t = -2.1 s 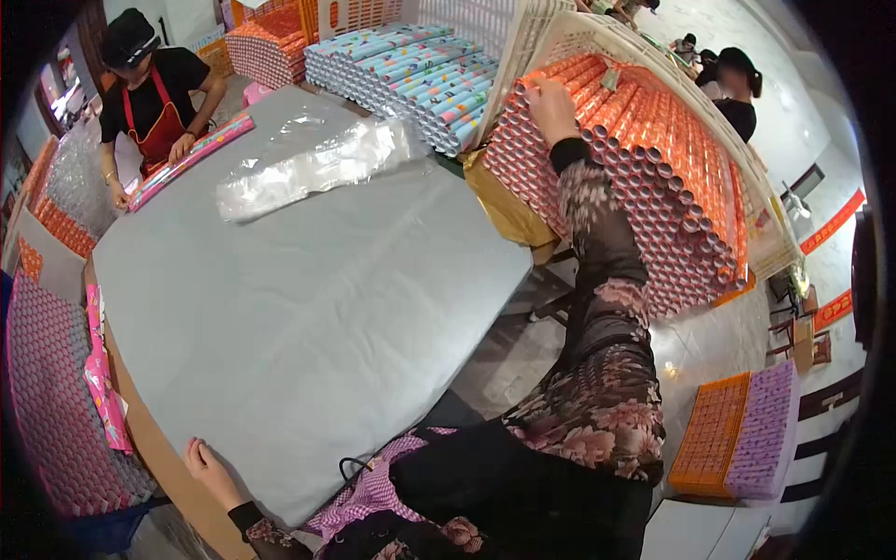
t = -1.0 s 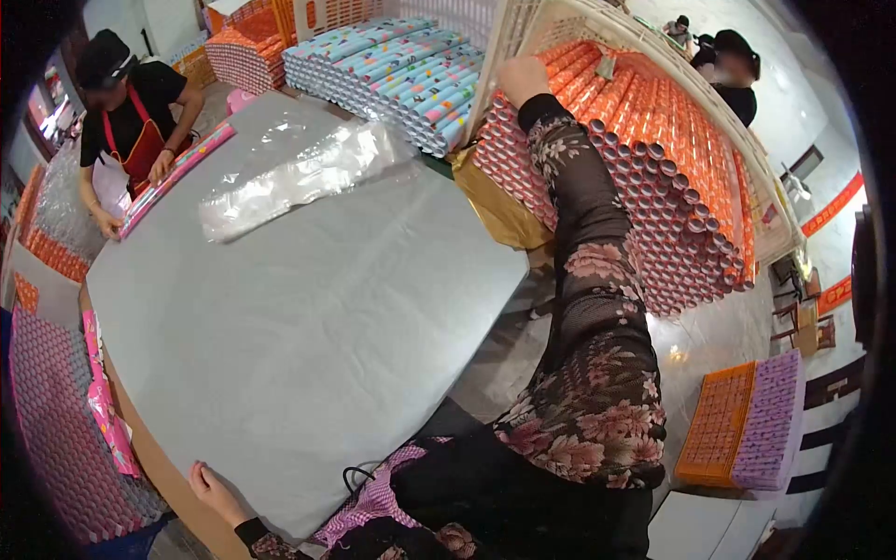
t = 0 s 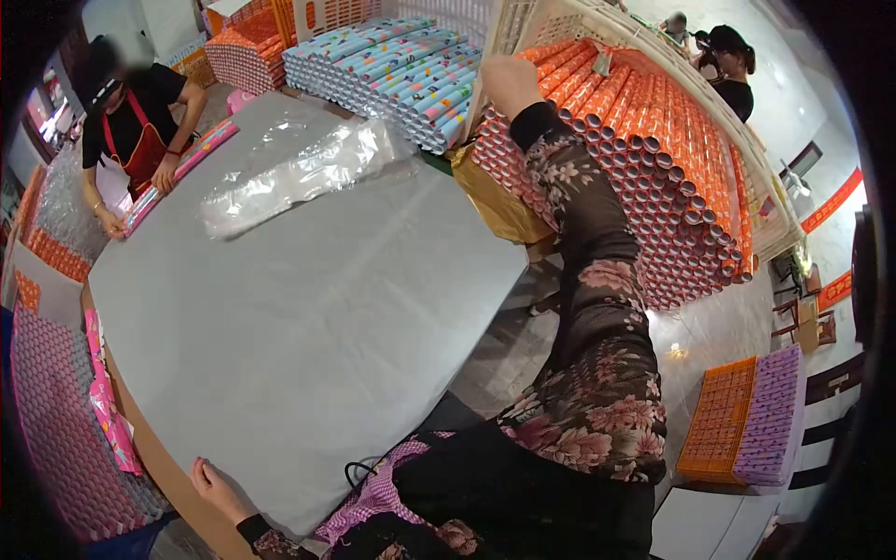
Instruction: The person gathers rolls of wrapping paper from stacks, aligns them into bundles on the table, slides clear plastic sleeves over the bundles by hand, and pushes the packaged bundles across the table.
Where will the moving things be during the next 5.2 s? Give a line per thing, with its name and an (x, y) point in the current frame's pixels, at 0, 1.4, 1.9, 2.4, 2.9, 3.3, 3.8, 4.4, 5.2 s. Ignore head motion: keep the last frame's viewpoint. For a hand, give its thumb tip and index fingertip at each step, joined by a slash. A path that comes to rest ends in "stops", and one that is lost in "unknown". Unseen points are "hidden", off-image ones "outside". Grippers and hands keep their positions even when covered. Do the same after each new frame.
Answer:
orange wrapping paper roll: (539, 60) (207, 444) (171, 459) (152, 473) (155, 477) (162, 477) (164, 469) (181, 434) (219, 473)
left hand: (202, 465)/(201, 461) (160, 456)/(165, 442) (155, 470)/(154, 458) (152, 478)/(149, 463) (137, 498)/(134, 491) (138, 499)/(135, 490) (142, 463)/(145, 460) (162, 453)/(164, 445) (262, 418)/(248, 415)
right hand: (489, 72)/(491, 77) (343, 379)/(295, 388) (233, 422)/(234, 403) (281, 441)/(281, 436) (230, 385)/(240, 397) (234, 403)/(243, 416) (243, 423)/(187, 394) (241, 377)/(226, 369) (263, 401)/(251, 392)

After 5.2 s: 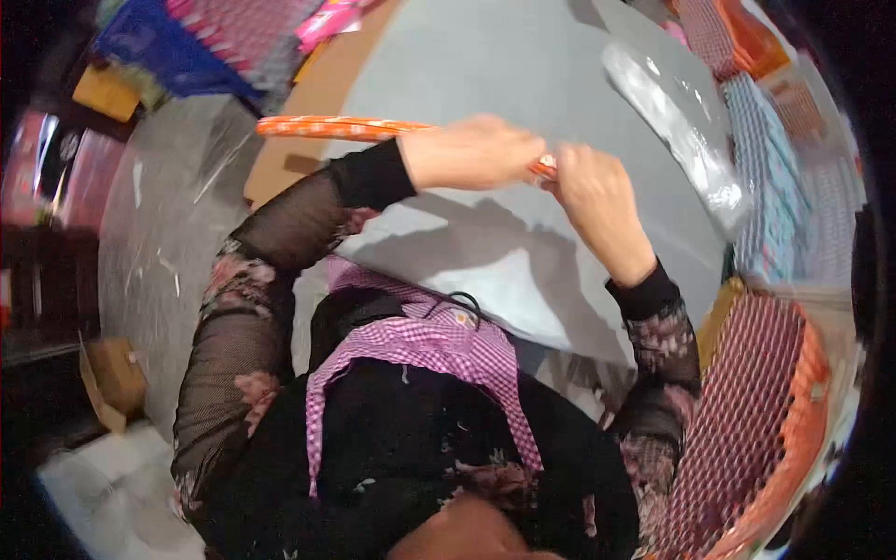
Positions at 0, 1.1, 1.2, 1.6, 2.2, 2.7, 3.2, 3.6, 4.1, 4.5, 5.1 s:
orange wrapping paper roll: (420, 137) (463, 169) (470, 177) (491, 184) (473, 187) (490, 195) (485, 192) (508, 201) (528, 212) (530, 209) (539, 220)
left hand: (523, 177)/(517, 160) (437, 175)/(431, 155) (434, 184)/(427, 159) (443, 182)/(439, 162) (417, 183)/(411, 159) (456, 200)/(448, 176) (461, 199)/(458, 180) (426, 178)/(432, 158) (425, 173)/(432, 154) (417, 176)/(426, 156) (419, 177)/(422, 157)
right hand: (549, 177)/(564, 163) (571, 223)/(582, 211) (573, 228)/(586, 215) (464, 199)/(480, 176) (572, 243)/(588, 230) (533, 230)/(544, 188) (577, 243)/(582, 223) (591, 254)/(602, 233) (654, 288)/(662, 276) (605, 249)/(615, 228) (619, 266)/(621, 256)

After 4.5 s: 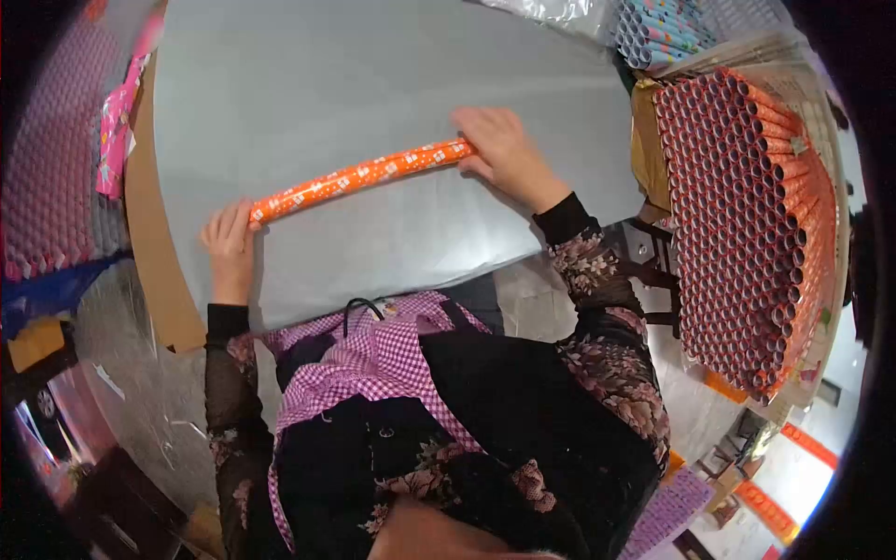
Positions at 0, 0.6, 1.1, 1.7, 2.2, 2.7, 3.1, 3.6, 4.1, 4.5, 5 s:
orange wrapping paper roll: (361, 175) (380, 175) (383, 182) (384, 191) (384, 191) (384, 188) (376, 194) (349, 179) (282, 218) (267, 219) (271, 213)
light blue wrapping paper roll: hidden hidden hidden hidden (680, 44) (676, 38) (670, 35) (546, 35) (304, 165) (272, 188) (281, 177)
left hand: (254, 226)/(247, 205) (256, 226)/(246, 207) (257, 227)/(245, 208) (254, 226)/(243, 210) (253, 228)/(242, 209) (255, 226)/(242, 207) (254, 224)/(243, 207) (254, 223)/(243, 202) (252, 235)/(246, 220) (252, 238)/(248, 233) (250, 234)/(245, 224)
right hand: (465, 152)/(458, 125) (495, 155)/(490, 144) (660, 37)/(660, 28) (651, 42)/(650, 25) (654, 57)/(642, 26) (656, 68)/(631, 34) (650, 53)/(638, 39) (442, 59)/(438, 49) (205, 203)/(211, 187) (203, 218)/(205, 207) (219, 205)/(216, 199)

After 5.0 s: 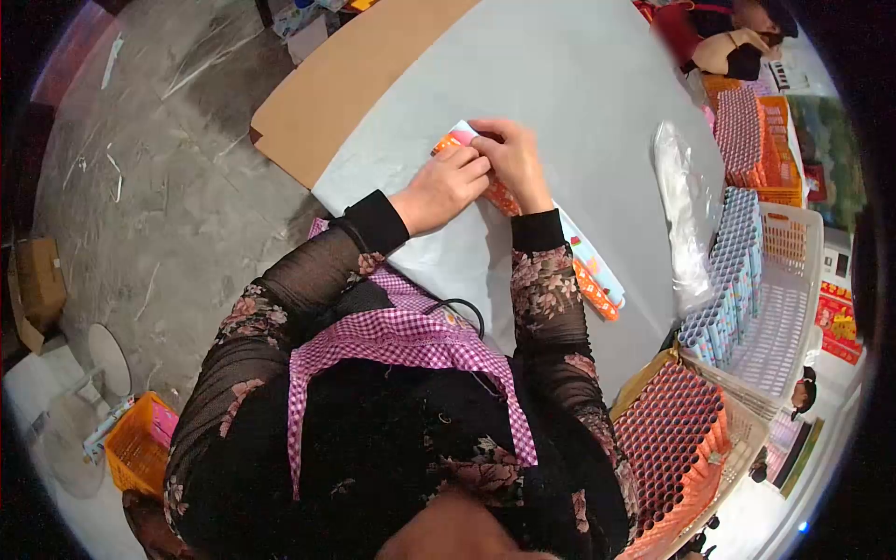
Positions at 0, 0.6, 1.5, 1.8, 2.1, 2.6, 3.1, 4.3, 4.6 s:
orange wrapping paper roll: (512, 207) (533, 226) (536, 230) (527, 222) (530, 223) (534, 228) (534, 227) (555, 250) (551, 241)
light blue wrapping paper roll: (546, 203) (567, 223) (546, 207) (528, 192) (533, 194) (543, 204) (539, 201) (570, 232) (563, 222)
pink wrapping paper roll: hidden hidden hidden hidden hidden hidden hidden (644, 320) (628, 268)
left hand: (476, 189)/(483, 181) (478, 187)/(489, 177) (481, 184)/(484, 176) (481, 183)/(482, 177) (481, 187)/(481, 180) (482, 186)/(485, 179) (484, 186)/(487, 178) (482, 182)/(492, 175) (494, 179)/(518, 167)

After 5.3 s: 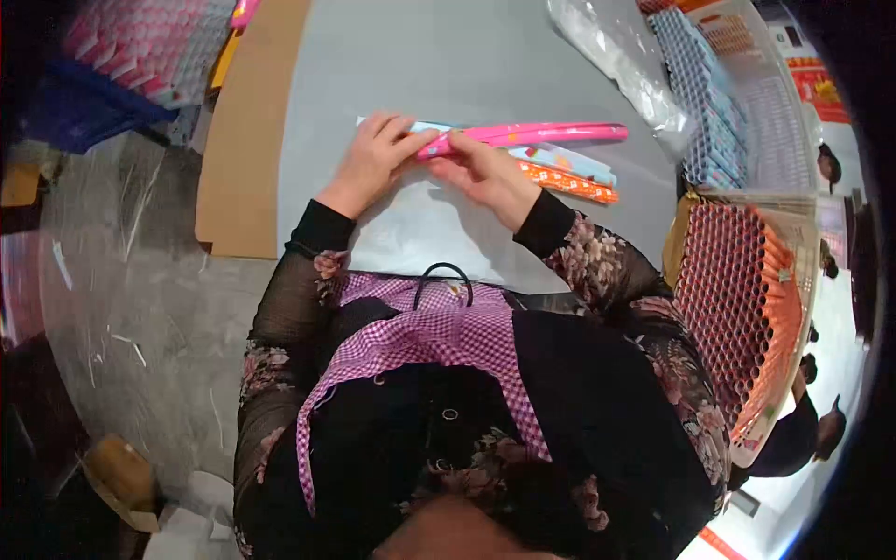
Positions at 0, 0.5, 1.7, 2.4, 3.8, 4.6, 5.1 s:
orange wrapping paper roll: (493, 165) (488, 165) (470, 160) (453, 161) (471, 164) (487, 167) (531, 185)
light blue wrapping paper roll: (497, 147) (493, 149) (461, 139) (450, 141) (471, 143) (486, 146) (535, 167)
pink wrapping paper roll: (525, 134) (520, 135) (468, 115) (458, 121) (480, 127) (499, 130) (543, 149)
left hand: (411, 156)/(434, 131) (410, 153)/(429, 128) (415, 162)/(410, 133) (414, 159)/(405, 139) (369, 102)/(344, 100) (391, 111)/(367, 75) (447, 182)/(437, 115)
right hand: (444, 167)/(438, 158) (515, 140)/(516, 107) (477, 121)/(463, 104) (471, 177)/(468, 114) (473, 181)/(474, 114) (478, 176)/(476, 119) (496, 189)/(498, 127)

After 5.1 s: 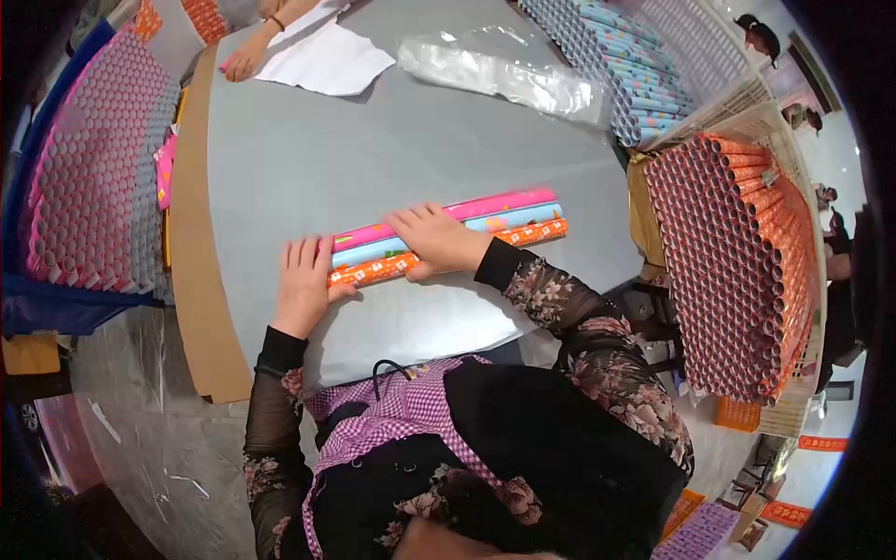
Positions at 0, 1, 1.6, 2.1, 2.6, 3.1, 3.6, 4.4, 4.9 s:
orange wrapping paper roll: (441, 256) (496, 245) (502, 246) (507, 245) (487, 252) stops
light blue wrapping paper roll: (437, 238) (492, 229) (497, 231) (502, 228) (480, 233) (485, 234) stops
pink wrapping paper roll: (437, 217) (488, 214) (493, 215) (496, 213) (475, 218) (480, 219) (480, 220) (493, 215) (491, 215)
clear plastic sleeve: hidden hidden (496, 79) (492, 67) (385, 165) (384, 173) (203, 238) (305, 230) (299, 233)
left hand: (360, 293)/(327, 238) (396, 156)/(388, 128) (410, 41)/(400, 54) (383, 43)/(381, 48) (287, 203)/(284, 213) (281, 219)/(283, 215) (61, 233)/(70, 230) (376, 217)/(366, 219) (360, 219)/(361, 210)
right hand: (414, 273)/(388, 218) (417, 267)/(410, 225) (421, 246)/(412, 215) (425, 247)/(416, 213) (417, 267)/(405, 226) (414, 268)/(399, 225) (415, 269)/(398, 226) (416, 267)/(397, 217) (416, 267)/(397, 228)

